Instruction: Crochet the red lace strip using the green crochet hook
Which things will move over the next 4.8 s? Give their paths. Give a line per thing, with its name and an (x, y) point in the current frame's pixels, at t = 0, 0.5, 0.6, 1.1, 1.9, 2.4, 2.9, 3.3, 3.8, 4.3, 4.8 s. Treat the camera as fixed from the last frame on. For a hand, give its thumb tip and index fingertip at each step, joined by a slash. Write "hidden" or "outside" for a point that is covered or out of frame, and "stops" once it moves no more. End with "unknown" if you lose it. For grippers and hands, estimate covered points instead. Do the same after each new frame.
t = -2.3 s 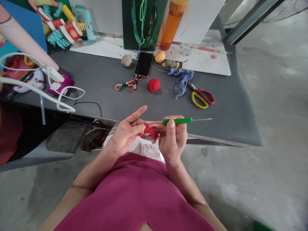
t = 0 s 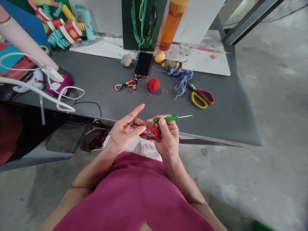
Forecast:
green-handled crochet hook: (167, 119) (167, 119) (168, 119) (167, 119) (172, 122) (179, 118) (178, 117) (177, 119) stops
right hand: (159, 118)/(156, 119) (159, 117)/(156, 118) (159, 117)/(156, 118) (157, 118)/(156, 118) (165, 119)/(163, 121) (173, 115)/(167, 121) (173, 116)/(167, 121) (171, 117)/(167, 121) stops

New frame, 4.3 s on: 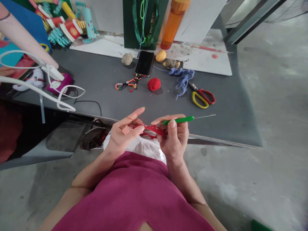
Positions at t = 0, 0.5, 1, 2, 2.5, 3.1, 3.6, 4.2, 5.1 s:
green-handled crochet hook: (179, 121) (179, 120) (179, 123) (181, 128) (182, 130) (181, 142) (171, 154) (162, 151) (163, 150)
red crocheted lace strip: (152, 130) (152, 131) (152, 131) (151, 130) (151, 131) (146, 132) (143, 130) (141, 130) (142, 133)
left hand: (145, 127)/(142, 109) (144, 126)/(143, 110) (143, 125)/(142, 109) (139, 120)/(141, 108) (138, 121)/(140, 108) (144, 129)/(139, 105) (146, 127)/(138, 103) (148, 130)/(137, 103) (148, 130)/(136, 99)
right hand: (170, 118)/(166, 122) (171, 118)/(167, 122) (169, 122)/(165, 124) (167, 127)/(164, 128) (169, 129)/(165, 129) (158, 139)/(153, 135) (153, 140)/(146, 136) (150, 137)/(145, 131) (150, 137)/(148, 131)

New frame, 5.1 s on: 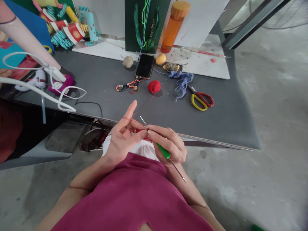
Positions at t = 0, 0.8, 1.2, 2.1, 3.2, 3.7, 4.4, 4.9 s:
green-handled crochet hook: (163, 151) (176, 123) (168, 140) (177, 123) (176, 129) (177, 127) (173, 122) (170, 123)
red crocheted lace strip: (142, 133) (152, 137) (147, 135) (151, 135) (150, 135) (151, 138) (151, 142) (149, 132)
left hand: (148, 131)/(137, 101) (147, 132)/(146, 106) (147, 130)/(143, 106) (149, 131)/(147, 114) (147, 129)/(145, 111) (147, 133)/(149, 115) (148, 139)/(155, 124) (145, 129)/(139, 104)
right hand: (150, 138)/(148, 132) (167, 124)/(162, 126) (151, 134)/(151, 131) (169, 123)/(164, 125) (166, 127)/(162, 127) (167, 126)/(164, 126) (167, 123)/(162, 126) (162, 121)/(159, 123)

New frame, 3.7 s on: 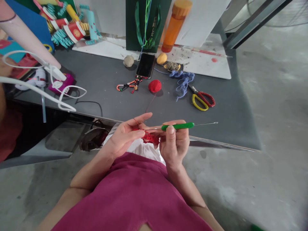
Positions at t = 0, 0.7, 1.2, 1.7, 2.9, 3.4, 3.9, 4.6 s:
green-handled crochet hook: (178, 126) (174, 122) (171, 122) (172, 123) (173, 122) (166, 133) (172, 122) (177, 129)
left hand: (148, 133)/(149, 115) (148, 139)/(156, 124) (146, 129)/(140, 104) (148, 129)/(141, 98) (150, 131)/(149, 111) (149, 128)/(147, 109) (151, 132)/(150, 115) (146, 128)/(146, 110)
right hand: (168, 126)/(164, 126) (168, 122)/(162, 125) (162, 121)/(159, 123) (163, 121)/(160, 122) (166, 121)/(160, 123) (154, 129)/(153, 128) (165, 121)/(160, 123) (165, 127)/(162, 125)

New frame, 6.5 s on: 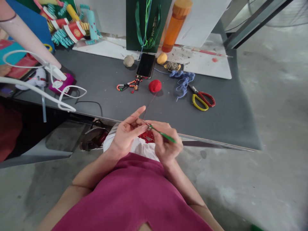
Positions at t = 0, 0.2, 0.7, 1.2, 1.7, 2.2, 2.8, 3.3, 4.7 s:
green-handled crochet hook: (164, 135) (163, 134) (172, 120) (172, 129) (175, 124) (174, 123) (179, 121) (184, 126) (174, 121)
red crocheted lace strip: (147, 136) (147, 135) (150, 139) (152, 134) stops
left hand: (150, 126)/(146, 109) (149, 126)/(147, 110) (150, 130)/(151, 113) (150, 130)/(148, 111) (147, 128)/(144, 105) (151, 130)/(146, 105) (150, 131)/(149, 110) (149, 131)/(147, 108) (149, 131)/(150, 114)
right hand: (150, 130)/(150, 127) (151, 129)/(151, 127) (165, 120)/(159, 122) (159, 125)/(159, 123) (167, 120)/(165, 121) (166, 121)/(162, 121) (173, 120)/(168, 124) (174, 125)/(168, 128) (165, 120)/(160, 122)

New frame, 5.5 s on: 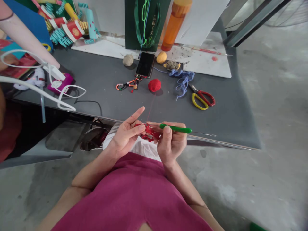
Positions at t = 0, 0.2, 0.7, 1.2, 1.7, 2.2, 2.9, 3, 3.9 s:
green-handled crochet hook: (176, 128) (178, 125) (161, 136) (177, 124) (164, 123) (166, 120) (170, 125) (167, 130) (167, 126)
left hand: (147, 126)/(145, 110) (147, 127)/(146, 112) (147, 126)/(145, 110) (147, 128)/(146, 110) (151, 129)/(149, 113) (144, 125)/(143, 110) (143, 123)/(142, 108) (143, 123)/(143, 108) (148, 128)/(143, 102)
right hand: (165, 127)/(162, 126) (170, 123)/(166, 125) (148, 132)/(147, 128) (168, 123)/(163, 124) (158, 121)/(153, 123) (158, 119)/(154, 119) (156, 123)/(157, 122) (153, 126)/(154, 124) (156, 124)/(159, 124)

